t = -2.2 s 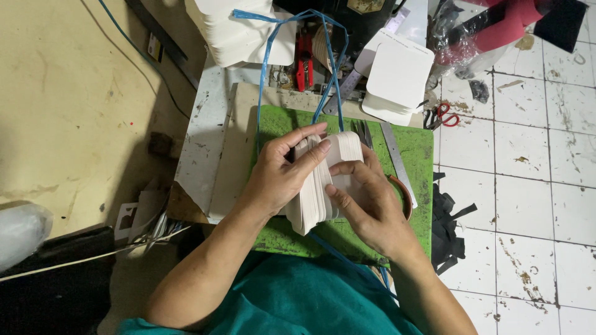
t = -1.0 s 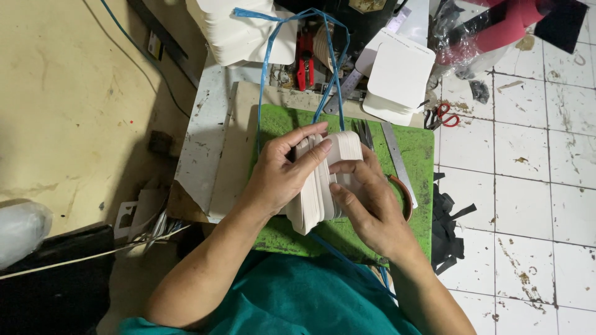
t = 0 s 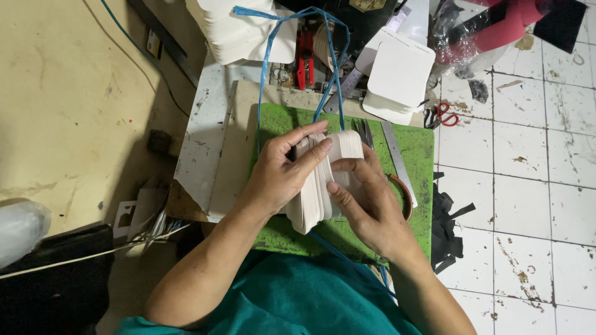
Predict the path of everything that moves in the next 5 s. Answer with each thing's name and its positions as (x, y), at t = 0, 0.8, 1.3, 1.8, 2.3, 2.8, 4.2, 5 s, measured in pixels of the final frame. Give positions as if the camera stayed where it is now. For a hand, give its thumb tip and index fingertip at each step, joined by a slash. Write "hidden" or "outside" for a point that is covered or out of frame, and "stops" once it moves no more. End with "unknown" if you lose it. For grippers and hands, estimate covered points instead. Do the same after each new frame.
right hand: (327, 191)/(327, 172) (323, 192)/(327, 170) (330, 189)/(328, 169) (327, 194)/(326, 177) (328, 192)/(326, 176) (339, 185)/(326, 174) (332, 187)/(328, 181) (330, 187)/(327, 180)

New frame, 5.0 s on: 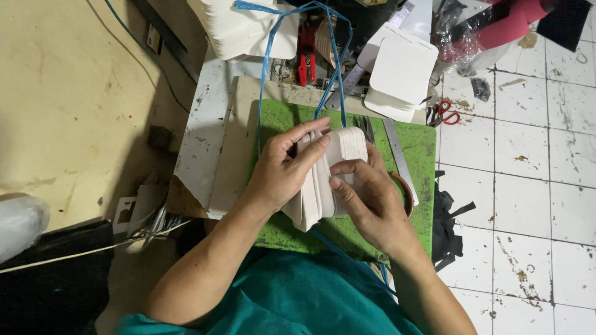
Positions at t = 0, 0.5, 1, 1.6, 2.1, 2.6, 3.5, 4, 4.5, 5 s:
right hand: (331, 183)/(328, 176) (327, 187)/(327, 173) (321, 190)/(325, 172) (324, 188)/(326, 173) (340, 185)/(339, 161) (327, 191)/(327, 176) (332, 186)/(327, 181) (335, 185)/(330, 181) (325, 195)/(327, 180) (323, 196)/(328, 178)

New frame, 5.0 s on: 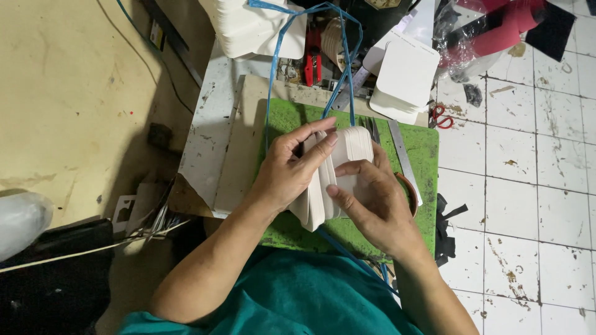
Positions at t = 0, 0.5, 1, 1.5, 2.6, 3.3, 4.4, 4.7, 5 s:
left hand: (338, 142)/(337, 120) (337, 136)/(339, 118) (334, 137)/(337, 117) (334, 136)/(337, 117) (335, 138)/(336, 118) (335, 138)/(339, 120) (328, 135)/(333, 117) stops
right hand: (331, 195)/(335, 178) (322, 200)/(329, 174) (325, 197)/(332, 174) (325, 198)/(331, 176) (335, 196)/(336, 176) (348, 194)/(337, 171) (329, 198)/(332, 171) (346, 196)/(331, 173) (323, 204)/(328, 172)

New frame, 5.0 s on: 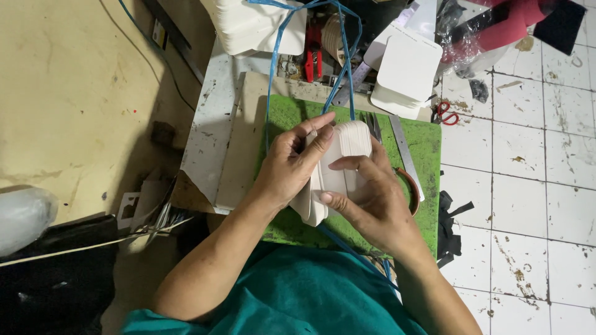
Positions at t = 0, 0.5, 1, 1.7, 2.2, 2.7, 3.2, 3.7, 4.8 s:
right hand: (324, 199)/(330, 168) (342, 189)/(330, 170) (324, 197)/(329, 172) (339, 189)/(327, 173) (324, 198)/(327, 172) (326, 197)/(327, 173) (327, 195)/(327, 174) (332, 194)/(328, 176) (324, 195)/(325, 174)

